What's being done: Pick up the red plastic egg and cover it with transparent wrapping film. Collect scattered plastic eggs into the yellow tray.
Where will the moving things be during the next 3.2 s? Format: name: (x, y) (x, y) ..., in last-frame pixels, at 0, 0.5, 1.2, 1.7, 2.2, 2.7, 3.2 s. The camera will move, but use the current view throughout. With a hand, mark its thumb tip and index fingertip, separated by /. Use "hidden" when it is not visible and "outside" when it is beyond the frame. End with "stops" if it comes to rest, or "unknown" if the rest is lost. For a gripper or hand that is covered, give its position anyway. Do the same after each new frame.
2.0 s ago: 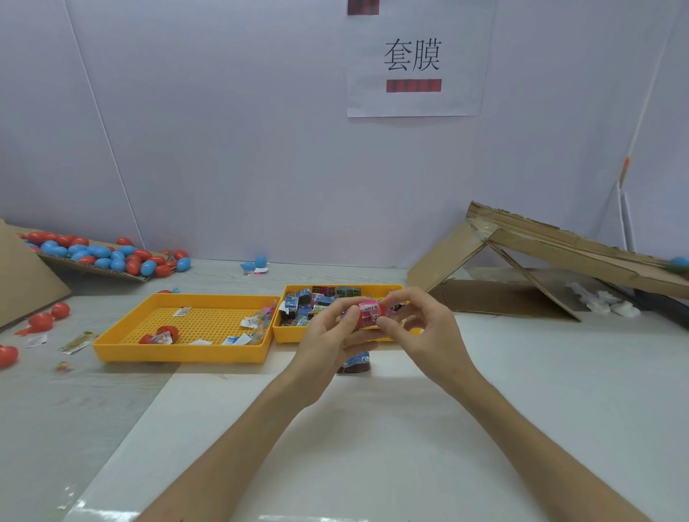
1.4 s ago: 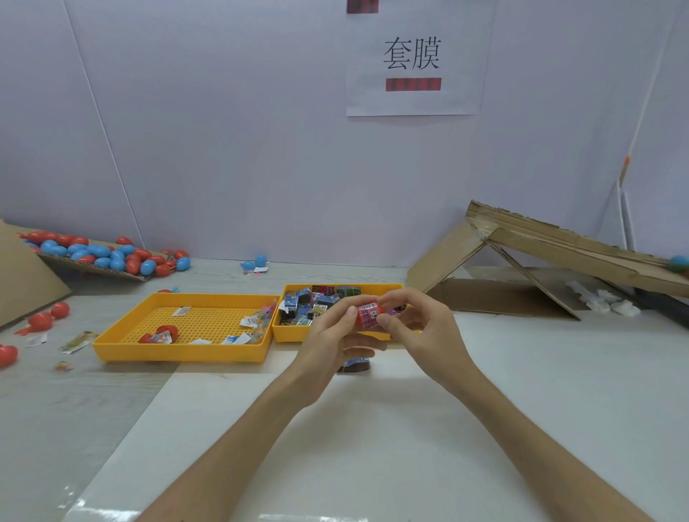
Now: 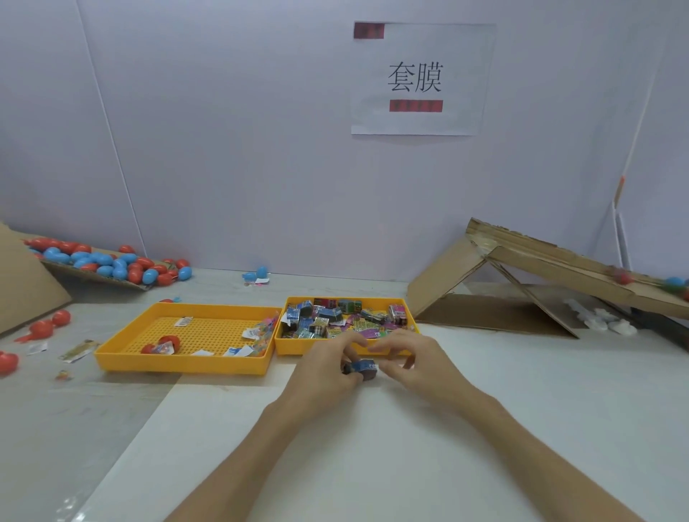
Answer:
blue printed film sleeve: hidden (366, 371) (368, 372) (380, 360) (380, 355) hidden hidden
left hand: (370, 373)/(372, 345) (364, 381)/(371, 350) (365, 382)/(372, 355) (367, 376)/(374, 354) (316, 304)/(324, 301) unknown
right hand: (382, 362)/(370, 352) (381, 379)/(370, 374) (382, 375)/(383, 375) (387, 357)/(387, 360) (392, 351)/(382, 350) unknown

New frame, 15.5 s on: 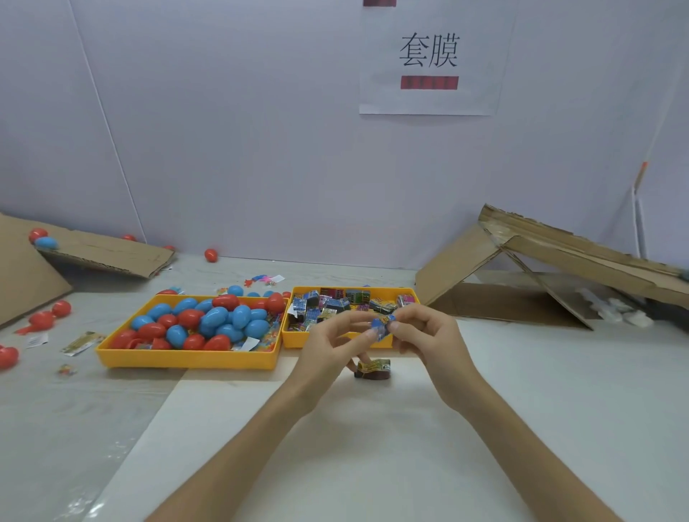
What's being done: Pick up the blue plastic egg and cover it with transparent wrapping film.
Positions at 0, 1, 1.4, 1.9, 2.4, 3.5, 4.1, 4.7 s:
blue printed film sleeve: (382, 326) (374, 332) (374, 327) (377, 335) (371, 337) (371, 318) (372, 326) (373, 328)
blue plastic egg: hidden hidden hidden hidden (310, 304) (350, 316) (361, 327) (362, 330)
left hand: (379, 328)/(385, 315) (360, 326)/(363, 324) (357, 320)/(367, 323) (248, 319)/(247, 298) (304, 295)/(311, 282) (345, 316)/(346, 301) (363, 336)/(358, 315) (365, 339)/(363, 319)
right hand: (388, 327)/(390, 325) (382, 336)/(383, 338) (382, 329)/(383, 335) (378, 328)/(380, 334) (378, 329)/(375, 331) (385, 326)/(376, 311) (381, 324)/(380, 323) (384, 323)/(375, 322)

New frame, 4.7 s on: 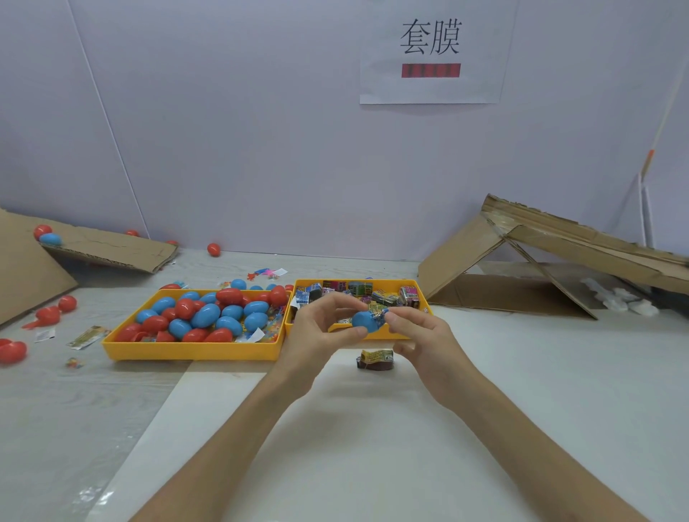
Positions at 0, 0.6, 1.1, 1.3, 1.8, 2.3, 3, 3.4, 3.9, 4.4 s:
right hand: (386, 313)/(378, 313) (382, 315)/(376, 314) (381, 316)/(376, 318) (381, 318)/(371, 320) (376, 322)/(379, 318) (371, 333)/(373, 326) (367, 335)/(377, 302) (364, 338)/(368, 316) (367, 334)/(366, 309) (362, 337)/(365, 315)

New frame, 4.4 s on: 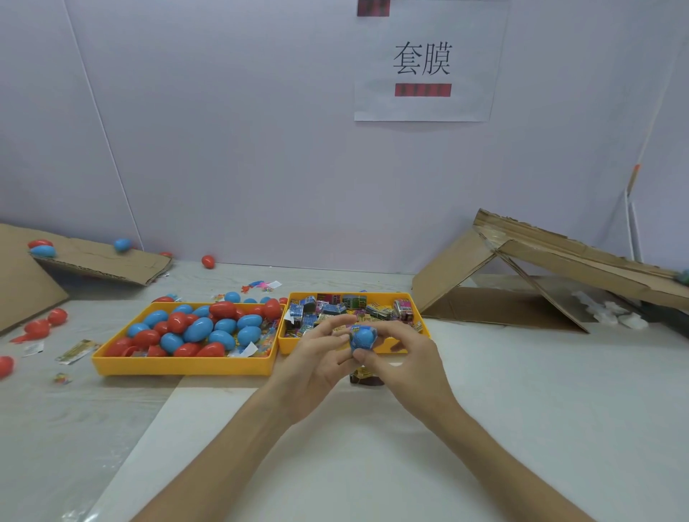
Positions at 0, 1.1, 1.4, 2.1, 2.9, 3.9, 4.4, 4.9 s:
blue printed film sleeve: (363, 338) (366, 336) (363, 331) (366, 334) (371, 342) (374, 356) (372, 337) (371, 342)
blue plastic egg: (364, 338) (366, 336) (365, 331) (366, 334) (370, 342) (373, 356) (371, 337) (370, 342)
left hand: (355, 334)/(363, 317) (355, 326)/(366, 316) (352, 323)/(364, 315) (357, 326)/(368, 317) (369, 344)/(370, 320) (379, 366)/(375, 331) (371, 346)/(369, 322) (368, 348)/(368, 321)
right hand: (355, 352)/(358, 329) (376, 330)/(369, 324) (367, 334)/(368, 321) (374, 329)/(371, 325) (381, 328)/(372, 333) (375, 335)/(379, 334) (386, 316)/(379, 324) (381, 327)/(380, 336)

